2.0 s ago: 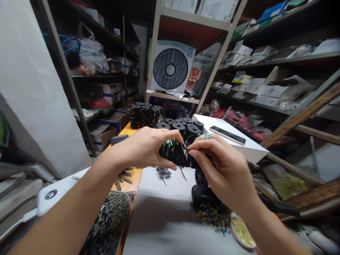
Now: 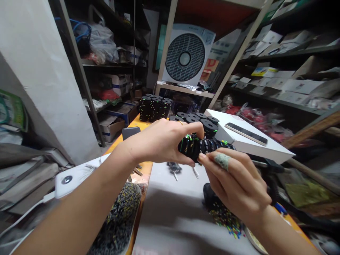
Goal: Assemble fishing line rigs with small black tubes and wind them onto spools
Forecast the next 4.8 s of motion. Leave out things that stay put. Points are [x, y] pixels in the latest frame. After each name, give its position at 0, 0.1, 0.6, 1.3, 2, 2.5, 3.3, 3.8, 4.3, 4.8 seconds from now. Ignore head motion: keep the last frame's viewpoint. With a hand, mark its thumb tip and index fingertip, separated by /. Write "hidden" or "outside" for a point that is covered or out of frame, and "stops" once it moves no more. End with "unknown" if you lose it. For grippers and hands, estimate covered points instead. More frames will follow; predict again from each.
left hand: [192, 159]/[201, 140] [192, 160]/[201, 138] [191, 164]/[193, 135] [190, 162]/[196, 137] [190, 161]/[195, 145] [190, 161]/[195, 143] [191, 163]/[194, 143] [190, 163]/[195, 136] stops
right hand: [206, 165]/[200, 157] [207, 167]/[202, 158] [210, 213]/[203, 212] [213, 216]/[205, 215] [209, 146]/[212, 149] [207, 148]/[210, 150] [207, 146]/[212, 154] [209, 151]/[214, 159] [209, 155]/[214, 165] [207, 159]/[204, 168]

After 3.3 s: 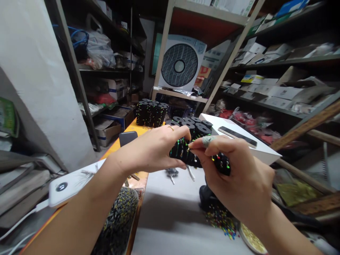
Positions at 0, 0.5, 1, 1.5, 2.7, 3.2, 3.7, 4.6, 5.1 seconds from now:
row of black foam spools with colored beads: [194, 154] [195, 153] [194, 154] [193, 152] [196, 154] [194, 154] [194, 153] [187, 152] [187, 154]
left hand: [186, 167]/[189, 147] [185, 166]/[190, 140] [187, 165]/[192, 144] [186, 163]/[190, 143] [178, 167]/[192, 138] [172, 162]/[184, 143] [175, 161]/[183, 141] [174, 163]/[181, 136] [170, 163]/[182, 142]
right hand: [200, 150]/[204, 157] [203, 154]/[206, 162] [202, 158]/[207, 168] [201, 162]/[198, 171] [210, 219]/[205, 218] [207, 219]/[204, 217] [214, 212]/[209, 213] [192, 153]/[197, 146] [192, 159]/[201, 149]

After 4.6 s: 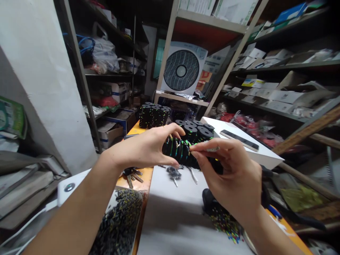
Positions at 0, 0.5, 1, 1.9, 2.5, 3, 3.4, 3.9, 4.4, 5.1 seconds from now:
row of black foam spools with colored beads: [192, 154] [192, 156] [191, 154] [186, 152] [185, 154] [186, 149] [192, 155] [197, 157] [196, 156] [190, 155]
left hand: [180, 166]/[186, 140] [176, 166]/[187, 145] [171, 167]/[174, 140] [171, 163]/[175, 141] [166, 165]/[172, 139] [164, 161]/[172, 139] [168, 165]/[177, 138] [175, 167]/[179, 141] [175, 164]/[177, 140] [175, 161]/[178, 141]
right hand: [197, 156]/[202, 149] [197, 161]/[206, 152] [199, 161]/[207, 153] [177, 145]/[172, 143] [179, 150]/[166, 153] [169, 164]/[158, 161] [218, 205]/[191, 186] [219, 222]/[211, 224] [213, 222]/[204, 222] [186, 147]/[182, 145]

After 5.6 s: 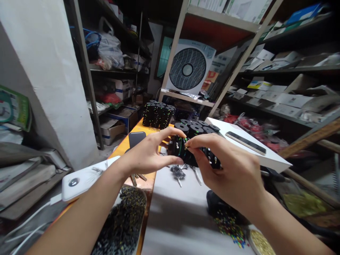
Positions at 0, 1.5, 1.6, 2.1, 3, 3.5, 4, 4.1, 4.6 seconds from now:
row of black foam spools with colored beads: [198, 154] [194, 147] [193, 147] [204, 156] [204, 155] [204, 157] [199, 155] [198, 155] [197, 153]
left hand: [183, 161]/[187, 140] [183, 161]/[185, 141] [183, 161]/[185, 141] [184, 161]/[189, 136] [190, 167]/[193, 136] [189, 165]/[192, 141] [191, 165]/[192, 143] [190, 165]/[192, 144] [191, 164]/[187, 133]
right hand: [197, 148]/[190, 150] [192, 165]/[181, 154] [192, 165]/[178, 156] [224, 216]/[213, 218] [211, 221]/[205, 219] [227, 204]/[221, 202] [198, 150]/[197, 146] [198, 150]/[196, 146] [199, 150]/[198, 150]

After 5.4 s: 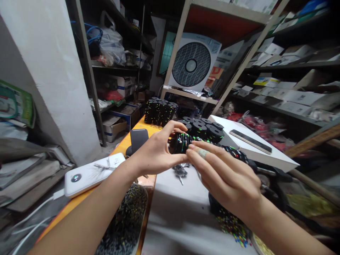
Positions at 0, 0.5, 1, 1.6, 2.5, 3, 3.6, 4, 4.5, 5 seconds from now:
row of black foam spools with colored beads: [201, 147] [209, 152] [212, 154] [213, 154] [206, 152] [204, 151] [203, 150] [203, 149] [211, 154] [218, 156]
left hand: [193, 156]/[189, 134] [195, 159]/[190, 132] [202, 165]/[203, 136] [196, 163]/[201, 142] [198, 163]/[203, 142] [196, 163]/[198, 140] [195, 161]/[198, 142] [195, 160]/[199, 144] [197, 163]/[204, 139] [206, 166]/[214, 141]
right hand: [198, 165]/[186, 155] [215, 209]/[205, 206] [211, 208]/[202, 204] [222, 214]/[218, 219] [209, 149]/[202, 149] [210, 152]/[202, 152] [205, 159]/[197, 156] [204, 164]/[192, 155] [228, 201]/[216, 194] [227, 232]/[220, 233]

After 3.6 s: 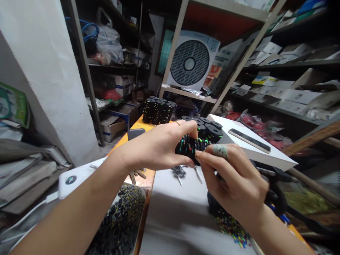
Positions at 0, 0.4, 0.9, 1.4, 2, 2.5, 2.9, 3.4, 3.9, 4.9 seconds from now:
row of black foam spools with colored beads: [201, 150] [202, 150] [209, 154] [217, 157] [217, 156] [214, 156] [220, 157] [216, 158] [215, 157] [213, 156]
left hand: [194, 162]/[197, 142] [194, 160]/[198, 144] [195, 163]/[203, 138] [204, 166]/[213, 141] [202, 165]/[215, 140] [208, 172]/[218, 141] [211, 167]/[218, 146] [211, 167]/[216, 146] [212, 167]/[215, 145] [211, 160]/[215, 146]
right hand: [204, 160]/[195, 156] [202, 164]/[190, 156] [228, 202]/[215, 195] [226, 233]/[219, 233] [220, 232]/[214, 229] [236, 230]/[227, 226] [258, 169]/[268, 162] [241, 155]/[244, 154] [240, 161]/[241, 161] [233, 176]/[221, 175]

